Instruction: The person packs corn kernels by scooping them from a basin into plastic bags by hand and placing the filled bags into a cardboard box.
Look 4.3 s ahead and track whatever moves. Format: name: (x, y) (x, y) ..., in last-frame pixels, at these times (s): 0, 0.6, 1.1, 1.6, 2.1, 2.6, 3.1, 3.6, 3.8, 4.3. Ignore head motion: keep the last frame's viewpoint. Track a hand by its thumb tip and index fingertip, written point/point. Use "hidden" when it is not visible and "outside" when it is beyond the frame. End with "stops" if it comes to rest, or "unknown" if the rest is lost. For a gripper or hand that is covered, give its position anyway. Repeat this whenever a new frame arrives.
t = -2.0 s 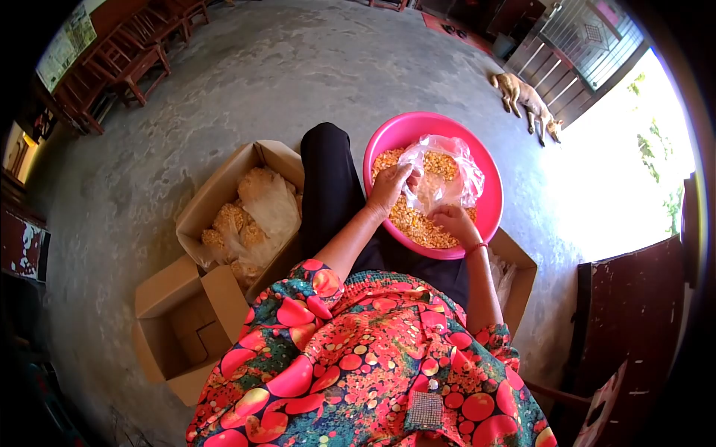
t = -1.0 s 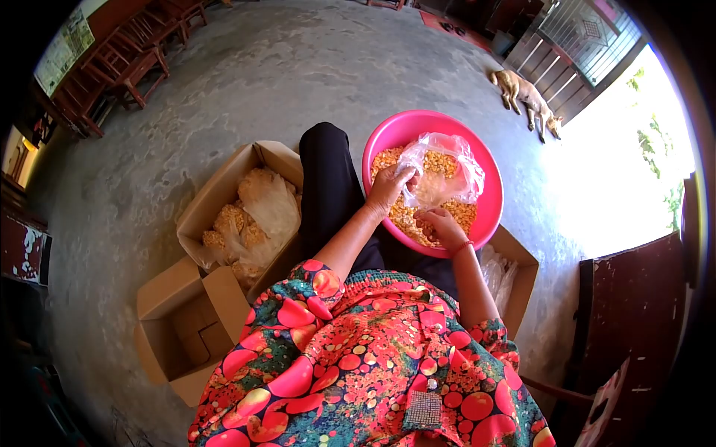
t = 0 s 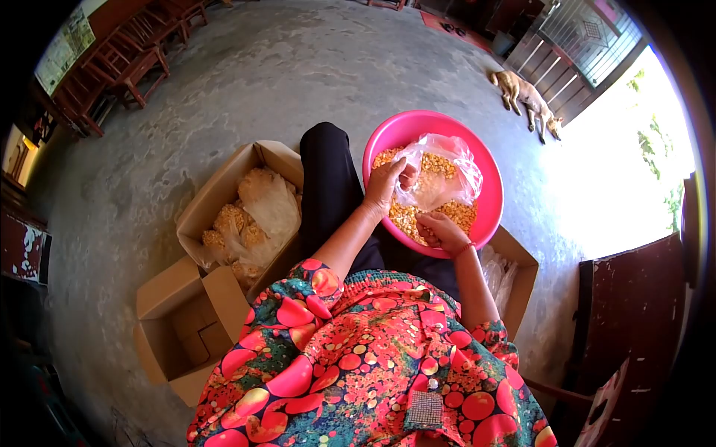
left hand: (404, 160)/(411, 174) (408, 166)/(416, 174) (408, 166)/(416, 173) (411, 168)/(418, 174) stops
right hand: (420, 217)/(421, 229) (437, 198)/(431, 206) (458, 154)/(450, 151) (422, 221)/(422, 226) (410, 231)/(415, 231) (424, 214)/(419, 223) (424, 218)/(423, 227) (422, 220)/(421, 228) (422, 219)/(421, 228) (433, 199)/(427, 203)

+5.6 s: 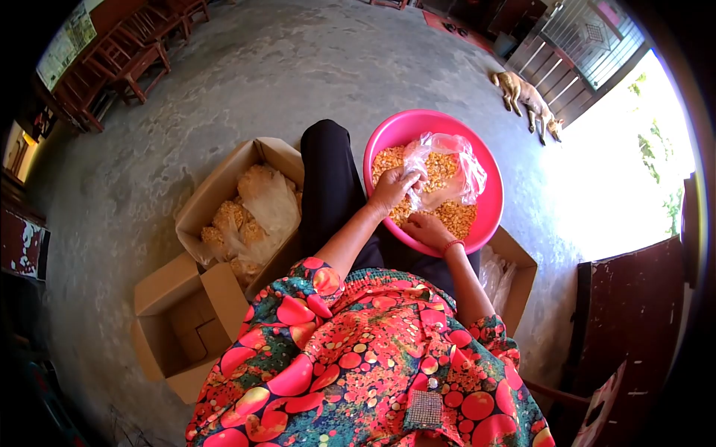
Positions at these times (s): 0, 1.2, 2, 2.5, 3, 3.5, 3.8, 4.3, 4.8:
left hand: (419, 174)/(423, 180) (410, 165)/(417, 167) (405, 163)/(417, 173) (406, 162)/(418, 174) (408, 164)/(418, 176) (410, 165)/(420, 176) (410, 167)/(420, 176) (407, 163)/(416, 163) (399, 159)/(412, 167)
right hand: (407, 225)/(411, 227) (418, 219)/(416, 228) (434, 200)/(427, 203) (450, 163)/(440, 161) (410, 223)/(410, 223) (418, 217)/(414, 226) (423, 210)/(421, 218) stops

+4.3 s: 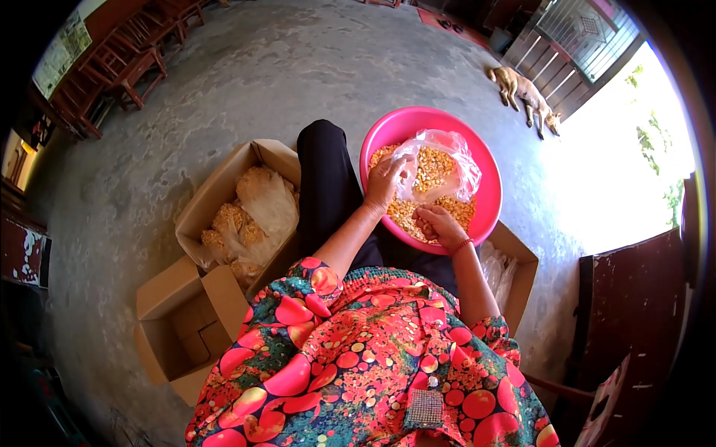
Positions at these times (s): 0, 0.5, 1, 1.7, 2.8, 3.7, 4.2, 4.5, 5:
left hand: (402, 160)/(412, 160) (395, 156)/(408, 164) (397, 158)/(410, 165) (403, 163)/(412, 170) (417, 179)/(420, 175) (400, 169)/(404, 155) (401, 170)/(403, 154) (404, 165)/(403, 153) (400, 161)/(405, 156)
right hand: (420, 209)/(417, 217) (422, 207)/(419, 218) (443, 175)/(432, 172) (415, 222)/(413, 225) (414, 220)/(415, 230) (432, 188)/(424, 190) (436, 167)/(427, 161) (421, 206)/(419, 194) (429, 207)/(424, 207)

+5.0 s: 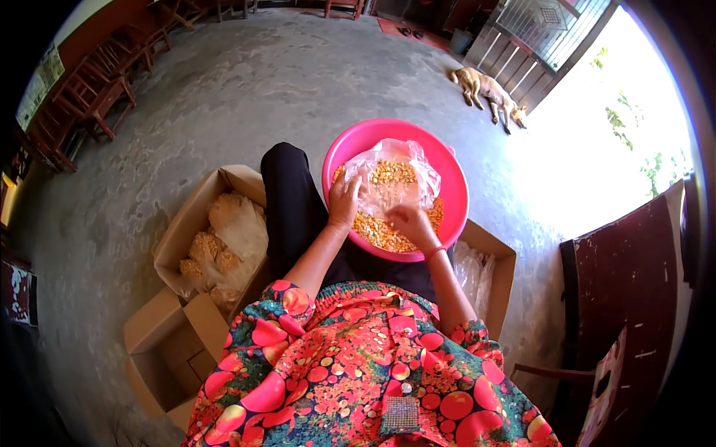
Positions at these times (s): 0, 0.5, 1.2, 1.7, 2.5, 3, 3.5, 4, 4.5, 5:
clear plastic bag of corn kernels: (392, 179) (395, 180) (400, 183) (430, 154) (444, 209) (418, 220) (379, 209) (390, 217) (396, 220) (381, 214)
left hand: (359, 176)/(364, 170) (377, 195)/(382, 195) (373, 189)/(378, 196) (379, 117)/(381, 119) (435, 163)/(436, 134) (404, 224)/(400, 196) (378, 189)/(386, 191) (398, 214)/(398, 196) (406, 238)/(408, 220) (404, 236)/(411, 211)
right hand: (394, 217)/(389, 218) (395, 221)/(399, 223) (432, 195)/(428, 191) (487, 158)/(479, 142) (467, 160)/(461, 154) (418, 193)/(407, 174) (399, 215)/(410, 190) (367, 232)/(373, 215) (392, 218)/(394, 205) (376, 213)/(375, 199)

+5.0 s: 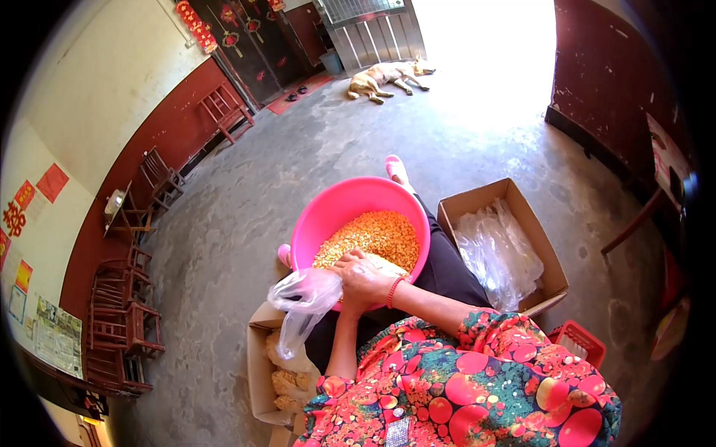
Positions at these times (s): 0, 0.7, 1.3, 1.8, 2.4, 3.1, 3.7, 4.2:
clear plastic bag of corn kernels: (349, 282) (368, 281) (353, 287) (361, 289) stops
left hand: (383, 279)/(371, 256) (382, 271)/(373, 254) (337, 270)/(350, 260) (337, 268)/(356, 271) stops
right hand: (342, 285)/(334, 277) (344, 289)/(335, 273) (343, 247)/(341, 239) (366, 256)/(361, 270) (368, 257)/(364, 264) (365, 265)/(364, 273) stops

